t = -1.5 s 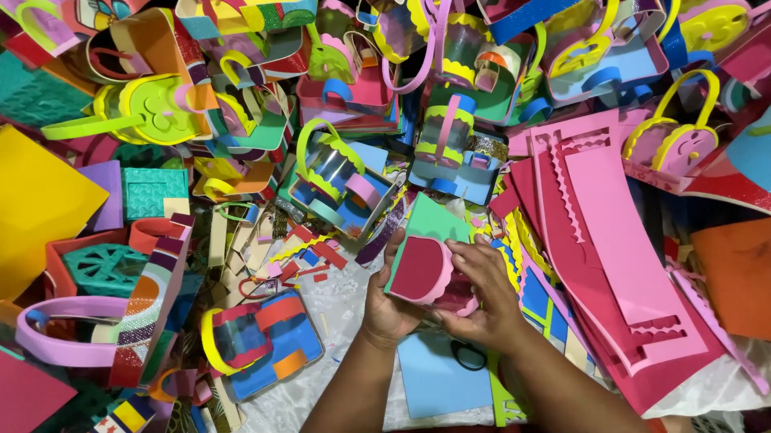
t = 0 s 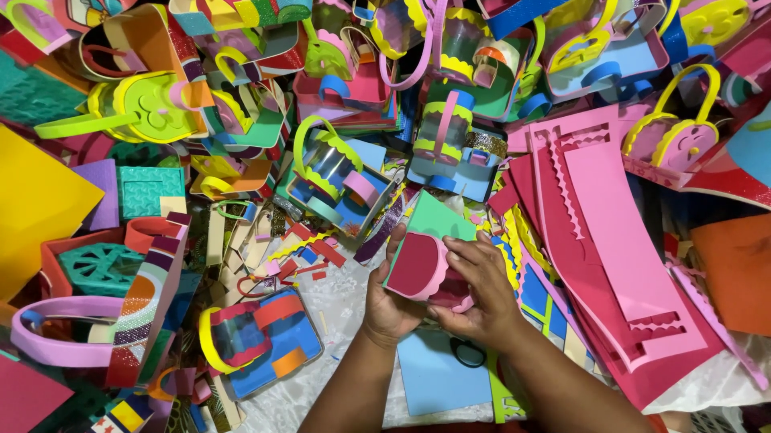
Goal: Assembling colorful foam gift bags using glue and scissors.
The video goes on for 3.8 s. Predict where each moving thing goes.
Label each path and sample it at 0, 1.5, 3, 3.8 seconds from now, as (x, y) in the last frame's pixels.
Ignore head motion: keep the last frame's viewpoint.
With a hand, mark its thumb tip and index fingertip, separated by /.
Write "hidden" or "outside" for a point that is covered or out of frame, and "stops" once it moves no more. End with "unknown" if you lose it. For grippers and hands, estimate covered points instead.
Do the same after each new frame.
clear and pink foam gift bag with green base: (428, 256) (416, 271) (419, 264) (400, 267)
left hand: (384, 262)/(398, 226) (349, 238)/(414, 226) (414, 264)/(415, 239) (391, 296)/(363, 252)
right hand: (427, 305)/(446, 255) (424, 302)/(429, 241) (418, 282)/(417, 271) (415, 290)/(408, 235)

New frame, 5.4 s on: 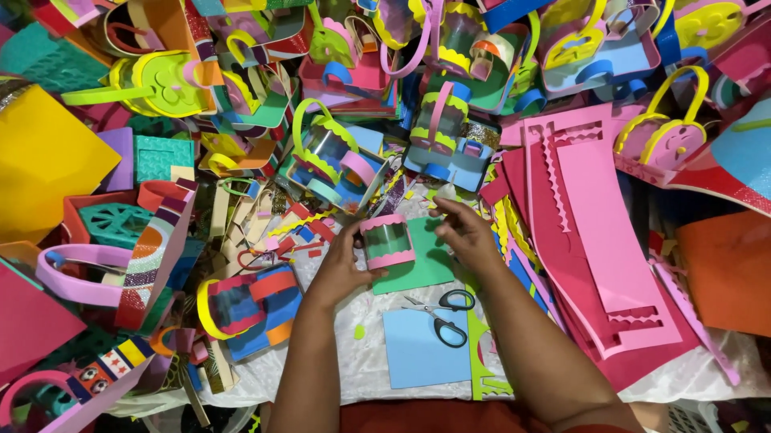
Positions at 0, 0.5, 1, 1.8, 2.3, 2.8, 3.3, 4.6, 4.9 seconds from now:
clear and pink foam gift bag with green base: (396, 248) (396, 247) (393, 245) (395, 244) (395, 242) (397, 225) (422, 238) (405, 248) (406, 247)
light blue foam square: (426, 348) (426, 348) (426, 348) (426, 348) (427, 354) (394, 286) (264, 208) stops
black-handled scissors: (441, 315) (441, 315) (441, 315) (432, 312) (432, 331) (462, 275) (328, 224) hidden hidden
thin pink zigzag foam strip: hidden hidden (507, 306) (519, 273) stops
left hand: (387, 276)/(362, 223) (383, 271)/(356, 219) (383, 267)/(350, 216) (397, 277)/(351, 218) (397, 275)/(352, 218) (379, 255)/(352, 222) (383, 266)/(349, 220) (394, 275)/(402, 253) (399, 266)/(406, 252)
right hand: (433, 231)/(435, 200) (497, 203)/(476, 207) (613, 208)/(576, 201) (428, 322)/(430, 301) (433, 344)/(426, 309) (436, 275)/(438, 253) (308, 232)/(313, 200) (489, 289)/(490, 263) (488, 285)/(484, 264)

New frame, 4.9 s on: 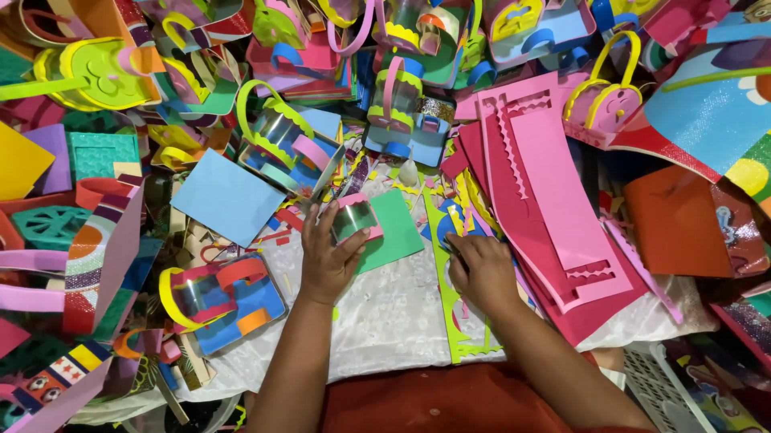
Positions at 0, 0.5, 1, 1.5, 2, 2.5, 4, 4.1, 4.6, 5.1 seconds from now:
black-handled scissors: hidden (457, 245) (473, 244) (468, 244) (465, 243) (464, 241) (487, 232) (488, 233) (460, 250) (457, 260)
left hand: (366, 245)/(371, 231) (364, 253)/(360, 224) (363, 246)/(346, 216) (355, 255)/(329, 210) (364, 247)/(348, 215) (367, 243)/(347, 216) (359, 250)/(328, 208) (356, 247)/(329, 208) (355, 253)/(341, 214) (410, 262)/(407, 243)
right hand: (454, 257)/(449, 237) (456, 253)/(454, 234) (472, 240)/(475, 222) (461, 243)/(466, 224) (459, 245)/(464, 227) (459, 244)/(463, 228) (487, 236)/(489, 220) (493, 235)/(493, 219) (453, 253)/(459, 227) (538, 237)/(545, 224)

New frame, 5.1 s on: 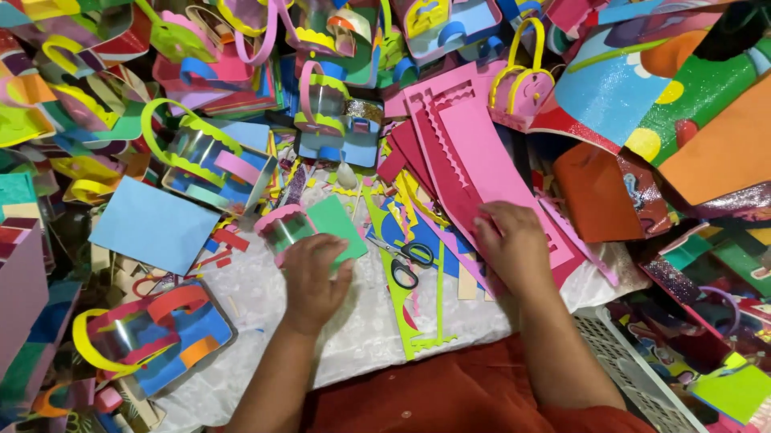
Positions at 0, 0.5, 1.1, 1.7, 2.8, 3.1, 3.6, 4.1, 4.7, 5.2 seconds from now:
long pink foam sheet with cutouts: (479, 174) (476, 169) (457, 193) (461, 196) (456, 193) (459, 188) (465, 194) stops
dark red foam sheet: (459, 207) (459, 207) (524, 216) (537, 233) stops
left hand: (352, 264)/(345, 245) (472, 248)/(467, 222) (470, 224)/(458, 207) (457, 222)/(453, 208) (475, 216)/(475, 211) (458, 218)/(454, 214) (406, 271)/(406, 260) (313, 274)/(303, 263) (300, 268)/(293, 254) (298, 268)/(290, 255)
right hand: (476, 221)/(480, 208) (490, 213)/(503, 188) (479, 231)/(469, 224) (489, 230)/(490, 203) (475, 207)/(473, 207) (483, 205)/(483, 198) (408, 270)/(400, 256) (365, 252)/(364, 247) (305, 272)/(309, 266) (304, 273)/(306, 268)

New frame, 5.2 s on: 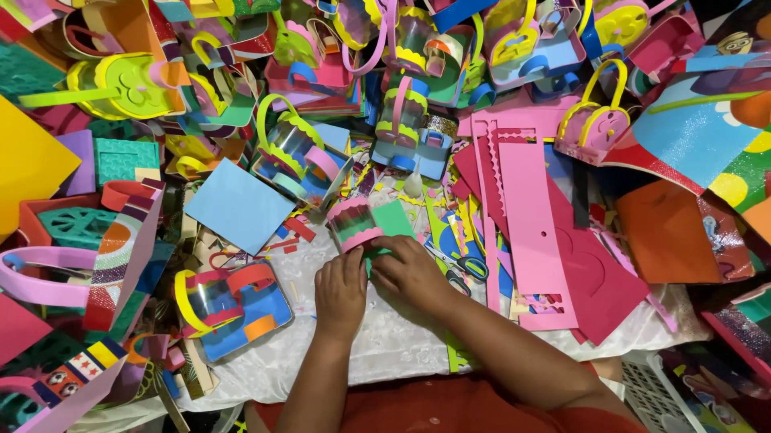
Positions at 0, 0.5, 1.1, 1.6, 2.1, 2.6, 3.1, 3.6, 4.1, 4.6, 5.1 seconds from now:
clear and pink foam gift bag with green base: (366, 227) (367, 230) (378, 241) (378, 257) stops
small white glue bottle: (413, 185) (413, 185) (413, 185) (429, 192) (438, 228) (420, 227) stops
right hand: (371, 269)/(373, 264) (372, 273)/(373, 268) (428, 213)/(432, 195) (416, 204)/(428, 187) (425, 240)/(423, 220) (407, 233)/(407, 218) stops

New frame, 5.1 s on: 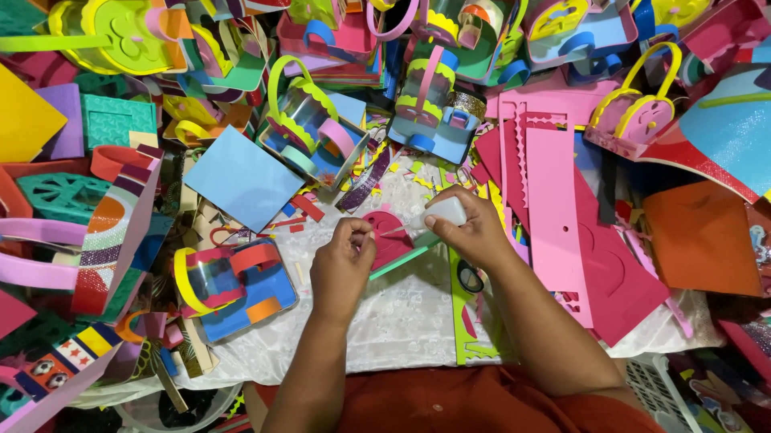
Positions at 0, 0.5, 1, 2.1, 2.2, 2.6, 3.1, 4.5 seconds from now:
small white glue bottle: (442, 214) (445, 174) (411, 185) stops
left hand: (371, 240)/(368, 232) (371, 245)/(376, 231) (364, 249)/(366, 237) (365, 255)/(365, 243) (366, 253)/(366, 244) (374, 258)/(374, 247) (378, 261)/(378, 251) (386, 266)/(387, 256)
right hand: (428, 217)/(429, 201) (445, 180)/(460, 167) (420, 196)/(417, 159) (442, 210)/(444, 205) (457, 208)/(457, 200) (440, 255)/(437, 237) (400, 261)/(406, 260) (400, 258)/(407, 261)

